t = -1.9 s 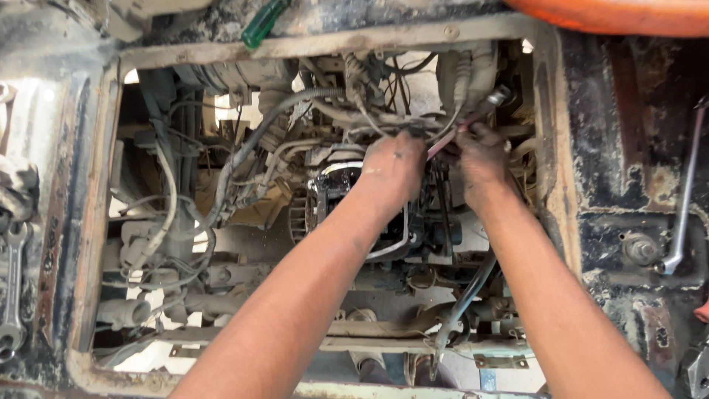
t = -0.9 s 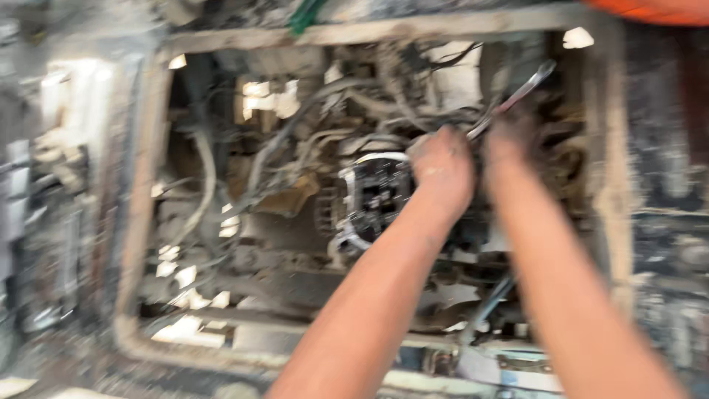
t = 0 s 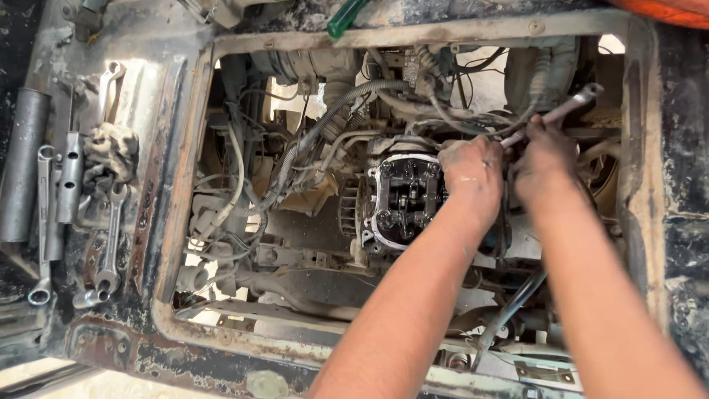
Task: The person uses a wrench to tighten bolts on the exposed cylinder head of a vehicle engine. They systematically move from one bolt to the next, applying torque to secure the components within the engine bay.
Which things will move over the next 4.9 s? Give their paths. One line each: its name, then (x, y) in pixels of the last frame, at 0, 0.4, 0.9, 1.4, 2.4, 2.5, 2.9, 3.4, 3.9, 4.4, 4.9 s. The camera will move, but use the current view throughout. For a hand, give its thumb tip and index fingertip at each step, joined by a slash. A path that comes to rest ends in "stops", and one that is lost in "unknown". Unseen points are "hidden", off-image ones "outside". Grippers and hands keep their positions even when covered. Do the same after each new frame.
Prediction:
long silver ring wrench: (541, 123) (530, 237) (559, 124) (532, 223) (543, 133) (542, 176) (534, 196) (518, 248) (540, 171) (518, 238) (509, 245)
left hand: (496, 148)/(484, 160) (483, 177)/(485, 176) (495, 150)/(495, 157) (475, 170)/(480, 169) (471, 151)/(474, 149) (466, 163)/(468, 163) (476, 177)/(475, 178) (475, 184)/(472, 183) (468, 168)/(473, 169) (477, 172)/(473, 174) (463, 179)/(480, 156)
right hand: (536, 126)/(527, 132) (532, 227)/(526, 225) (548, 128)/(542, 129) (539, 214)/(528, 216) (549, 126)/(543, 125) (548, 171)/(545, 169) (549, 192)/(542, 192) (526, 239)/(523, 241) (548, 167)/(544, 169) (525, 239)/(517, 238) (523, 251)/(512, 247)

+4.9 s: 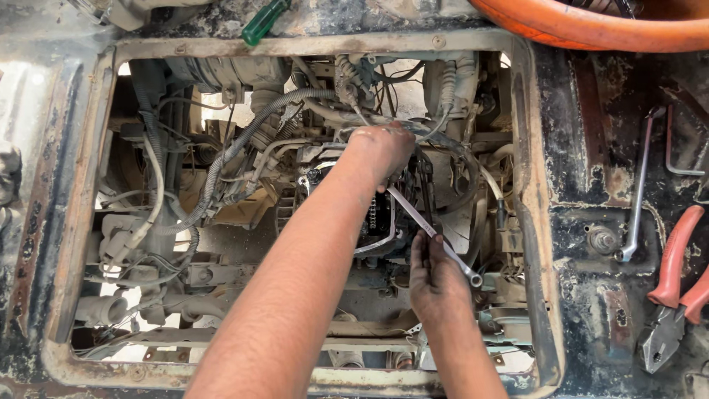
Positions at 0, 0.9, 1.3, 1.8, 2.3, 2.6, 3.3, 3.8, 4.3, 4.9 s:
long silver ring wrench: (431, 233) (408, 244) (451, 150) (443, 150) (452, 179) (455, 185) (451, 186) (427, 213) (415, 231) (395, 249)
left hand: (387, 174)/(401, 153) (401, 163)/(409, 154) (408, 153)/(410, 147) (385, 169)/(389, 171) (384, 186)/(391, 169) (398, 188)/(391, 187) (384, 183)/(384, 186) (381, 177)/(377, 157) (387, 188)/(384, 173) (385, 193)/(386, 175)
right hand: (444, 237)/(435, 235) (417, 251)/(410, 248) (456, 145)/(457, 142) (444, 143)/(454, 146) (457, 180)/(459, 177) (454, 182)/(455, 181) (453, 182)/(455, 182) (448, 222)/(443, 217) (441, 253)/(426, 247) (390, 245)/(397, 232)

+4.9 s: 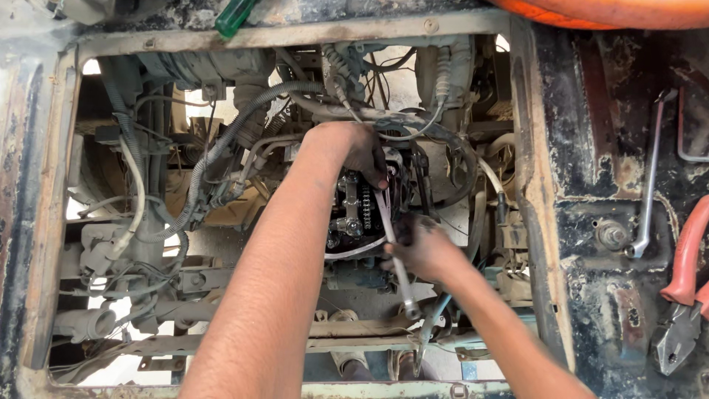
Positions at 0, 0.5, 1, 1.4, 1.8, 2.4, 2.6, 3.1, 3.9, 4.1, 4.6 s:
long silver ring wrench: (394, 249) (441, 155) (445, 147) (443, 186) (376, 243) (369, 243) (364, 243) (378, 242) (440, 178) (432, 188) (393, 242)
left hand: (381, 192)/(382, 172) (388, 172)/(379, 157) (375, 165)/(376, 162) (376, 169)/(377, 170) (371, 170)/(375, 171) (373, 166)/(377, 170) (383, 171)/(385, 168) (389, 181)/(373, 152) (378, 162)/(379, 162) stops
right hand: (389, 245)/(396, 231) (425, 171)/(420, 164) (396, 176)/(408, 154) (415, 189)/(417, 181) (373, 216)/(375, 216) (371, 219)/(375, 219) (365, 225)/(368, 215) (376, 222)/(382, 216) (454, 187)/(466, 180) (445, 196)/(448, 181) (377, 250)/(397, 248)

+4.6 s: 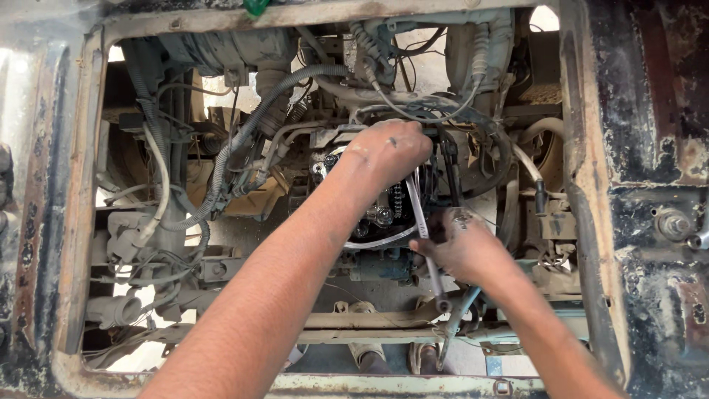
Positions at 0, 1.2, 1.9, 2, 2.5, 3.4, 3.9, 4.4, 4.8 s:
long silver ring wrench: (425, 238) (480, 133) (484, 153) (478, 119) (456, 216) (442, 227) (481, 141) (435, 231) (426, 222)
left hand: (411, 150)/(411, 154) (415, 152)/(419, 156) (419, 150)/(420, 154) (417, 148)/(422, 150) (407, 140)/(412, 140) (414, 164)/(412, 153) (412, 144)/(416, 144) (423, 159)/(421, 163) (429, 161)/(424, 162)
right hand: (410, 246)/(429, 245) (490, 121)/(492, 121) (496, 158)/(491, 153) (500, 112)/(494, 107) (459, 229)/(464, 224) (452, 242)/(458, 225) (509, 144)/(507, 137) (422, 243)/(451, 229) (424, 244)/(444, 240)

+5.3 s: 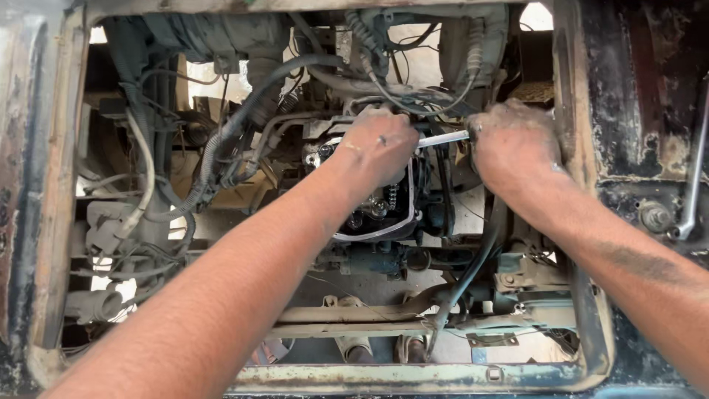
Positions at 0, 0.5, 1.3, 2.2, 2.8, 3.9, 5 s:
long silver ring wrench: (468, 135) (475, 162) (509, 183) (474, 187) (474, 189) (458, 216) (464, 225)
left hand: (393, 152)/(399, 150) (407, 160)/(406, 157) (388, 161)/(406, 140) (407, 159)/(413, 151) (408, 163)/(423, 142) (394, 153)/(402, 124) (401, 161)/(403, 152)
right hand: (497, 132)/(485, 128) (477, 173)/(481, 162) (497, 191)/(500, 189) (477, 194)/(482, 191) (481, 192)/(467, 202) (428, 155)/(428, 163) (409, 149)/(411, 161)

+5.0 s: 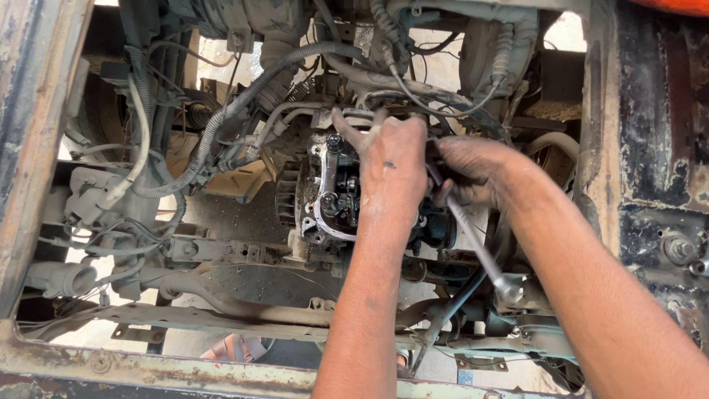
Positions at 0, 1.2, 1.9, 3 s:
long silver ring wrench: (471, 235) (503, 220) (489, 194) (447, 216)
left hand: (413, 158)/(416, 148) (540, 247)/(511, 239) (518, 187)/(499, 175) (447, 243)/(446, 229)
right hand: (421, 148)/(421, 160) (421, 157)/(437, 162) (416, 150)/(434, 153) (434, 151)/(434, 173)

